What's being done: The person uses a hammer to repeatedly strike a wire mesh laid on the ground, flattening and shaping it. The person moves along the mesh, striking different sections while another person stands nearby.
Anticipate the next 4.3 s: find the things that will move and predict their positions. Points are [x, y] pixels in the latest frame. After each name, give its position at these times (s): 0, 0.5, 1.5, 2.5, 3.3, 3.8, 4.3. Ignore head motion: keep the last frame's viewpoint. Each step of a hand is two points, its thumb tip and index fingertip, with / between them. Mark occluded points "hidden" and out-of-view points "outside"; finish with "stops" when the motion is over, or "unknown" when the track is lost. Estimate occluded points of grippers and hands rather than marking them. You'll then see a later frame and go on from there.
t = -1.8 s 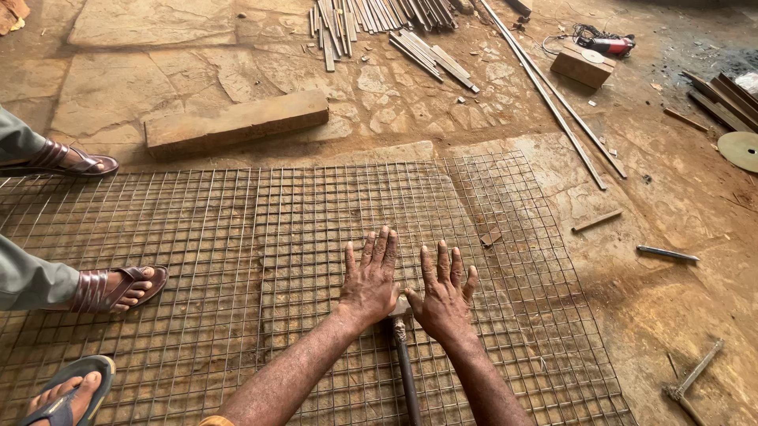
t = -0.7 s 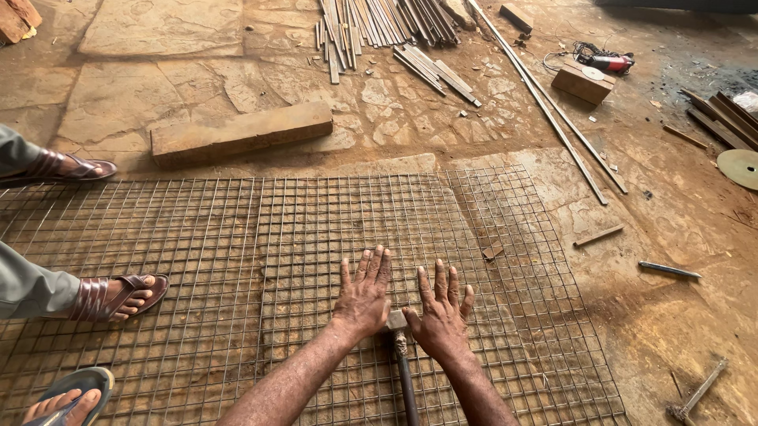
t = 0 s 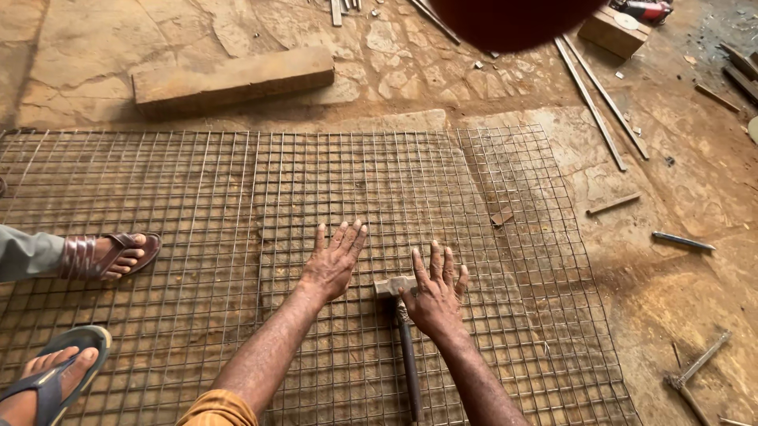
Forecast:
small sledgehammer with dark handle: [404, 329] [404, 329] [371, 369] [407, 339] [391, 286] [399, 195] [363, 203]
left hand: [337, 257]/[363, 229] [341, 251]/[359, 212] [342, 237]/[347, 192] [297, 269]/[305, 232] [306, 285]/[278, 262] stops
right hand: [402, 290]/[419, 251] [395, 308]/[411, 275] [365, 368]/[368, 384] [406, 348]/[409, 361] [396, 302]/[399, 320] [396, 221]/[393, 238] [363, 231]/[363, 243]

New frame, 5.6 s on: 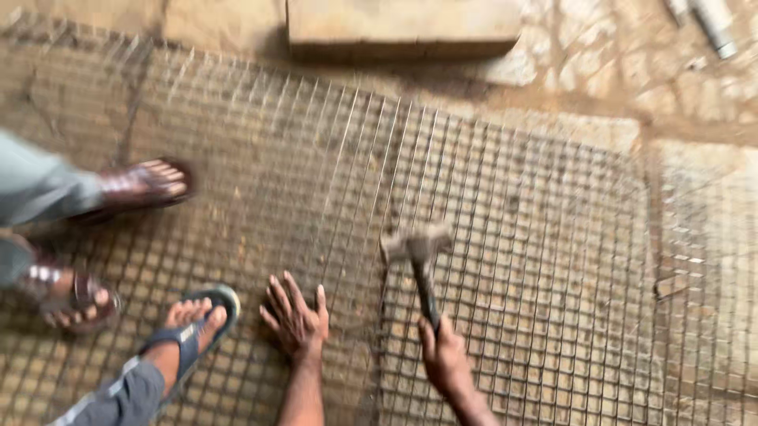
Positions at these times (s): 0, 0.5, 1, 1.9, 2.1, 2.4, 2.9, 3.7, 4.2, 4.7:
small sledgehammer with dark handle: [424, 284] [432, 248] [392, 200] [420, 157] [433, 180] [429, 246] [375, 290] [370, 194] [341, 177] [363, 157]
left hand: [322, 291]/[285, 274] [325, 289]/[286, 274] [320, 295]/[284, 280] [322, 298]/[289, 285] [318, 290]/[284, 278] [322, 295]/[285, 280] [314, 289]/[282, 275] [314, 294]/[274, 288] stops
right hand: [424, 324]/[426, 329] [422, 280]/[419, 288] [394, 223]/[397, 233] [411, 181]/[407, 197] [429, 203]/[427, 221] [429, 270]/[430, 282] [388, 331]/[396, 326] [371, 225]/[375, 239] [346, 203]/[356, 217] [361, 177]/[366, 187]

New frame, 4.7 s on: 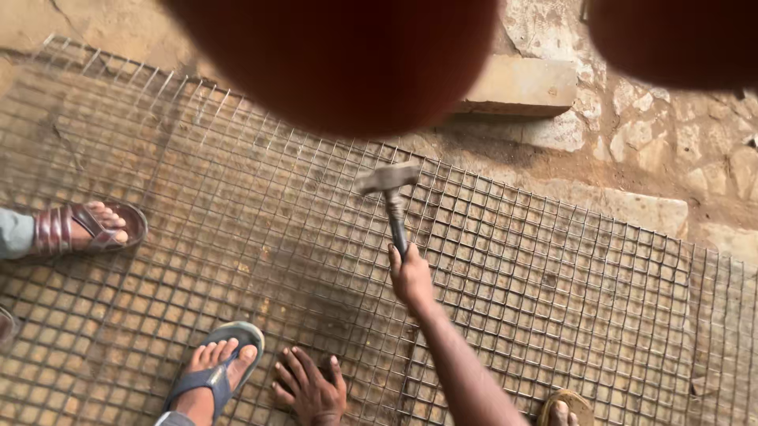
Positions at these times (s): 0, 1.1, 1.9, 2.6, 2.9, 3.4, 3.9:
small sledgehammer with dark handle: [397, 219] [421, 260] [413, 363] outside outside outside outside
left hand: [333, 359]/[293, 348] [333, 359]/[293, 348] [334, 353]/[296, 341] [325, 348]/[287, 327] [313, 413]/[299, 366] outside/[498, 378] [457, 408]/[445, 356]
right hand: [394, 242]/[397, 250] [418, 284]/[421, 299] [421, 399]/[428, 397] outside outside outside outside

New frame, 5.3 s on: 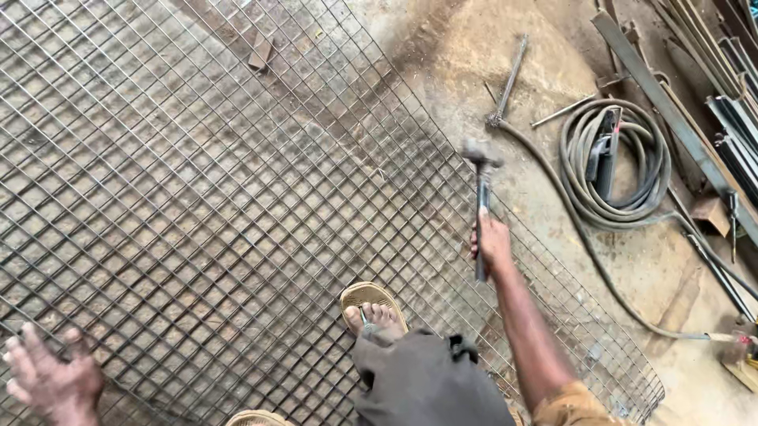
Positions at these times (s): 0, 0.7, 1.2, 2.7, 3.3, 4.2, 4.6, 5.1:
small sledgehammer with dark handle: [482, 199] [420, 121] [366, 145] [131, 242] [200, 275] [128, 266] [105, 266] [138, 292]
left hand: [65, 326]/[20, 327] [108, 314]/[63, 297] [95, 406]/[62, 401] outside outside outside outside outside
right hand: [484, 206]/[476, 226] [413, 146]/[421, 155] [361, 171]/[378, 182] [156, 240]/[164, 228] [216, 300]/[217, 265] [135, 298]/[139, 254] [127, 301]/[133, 267] [138, 323]/[146, 278]

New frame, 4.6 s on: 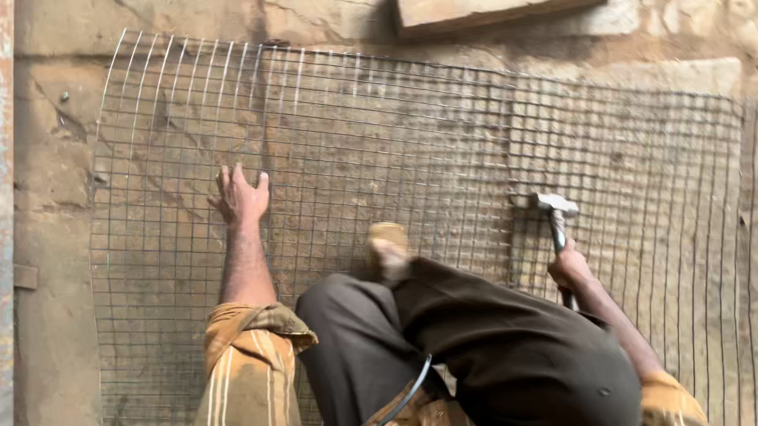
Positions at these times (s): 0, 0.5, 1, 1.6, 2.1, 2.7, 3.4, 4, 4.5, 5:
small sledgehammer with dark handle: [559, 234] [564, 265] [549, 239] [467, 334] [458, 282] [472, 240] [449, 181] [446, 119] [395, 148] [371, 111]
left hand: [267, 176]/[238, 164] [253, 132]/[216, 115] [251, 122]/[211, 108] [255, 115]/[213, 91] [256, 119]/[226, 90] [259, 118]/[231, 91] [258, 123]/[231, 94] [204, 103]/[167, 103] [214, 105]/[175, 105] [214, 104]/[178, 104]
right hand: [555, 263]/[567, 247] [559, 283]/[577, 263] [529, 243]/[548, 252] [449, 320]/[454, 318] [442, 284]/[448, 294] [462, 243]/[460, 257] [440, 183]/[440, 198] [438, 137]/[436, 153] [391, 152]/[394, 165] [367, 128]/[373, 144]

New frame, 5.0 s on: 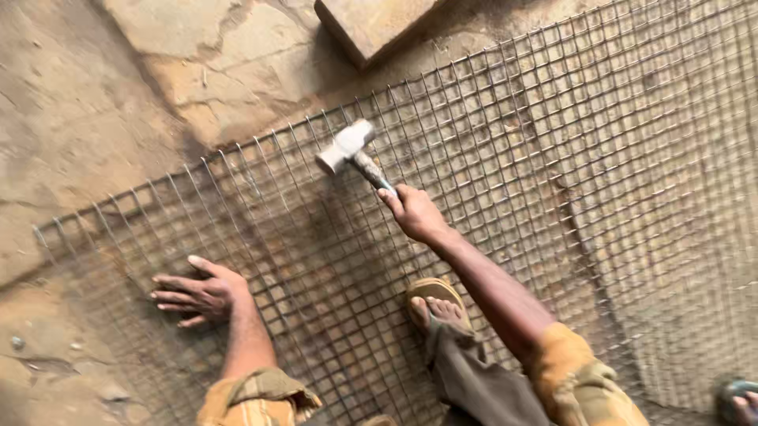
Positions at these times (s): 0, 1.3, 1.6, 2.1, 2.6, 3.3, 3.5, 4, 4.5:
small sledgehammer with dark handle: [372, 173] [444, 171] [410, 182] [352, 175] [382, 246] [401, 281] [420, 323] [452, 340] [476, 309]
right hand: [380, 196]/[392, 206] [439, 184]/[446, 195] [411, 199]/[418, 210] [359, 193]/[376, 198] [390, 269]/[409, 268] [405, 302]/[416, 305] [427, 338]/[434, 331] [457, 370]/[461, 368] [484, 335]/[491, 335]

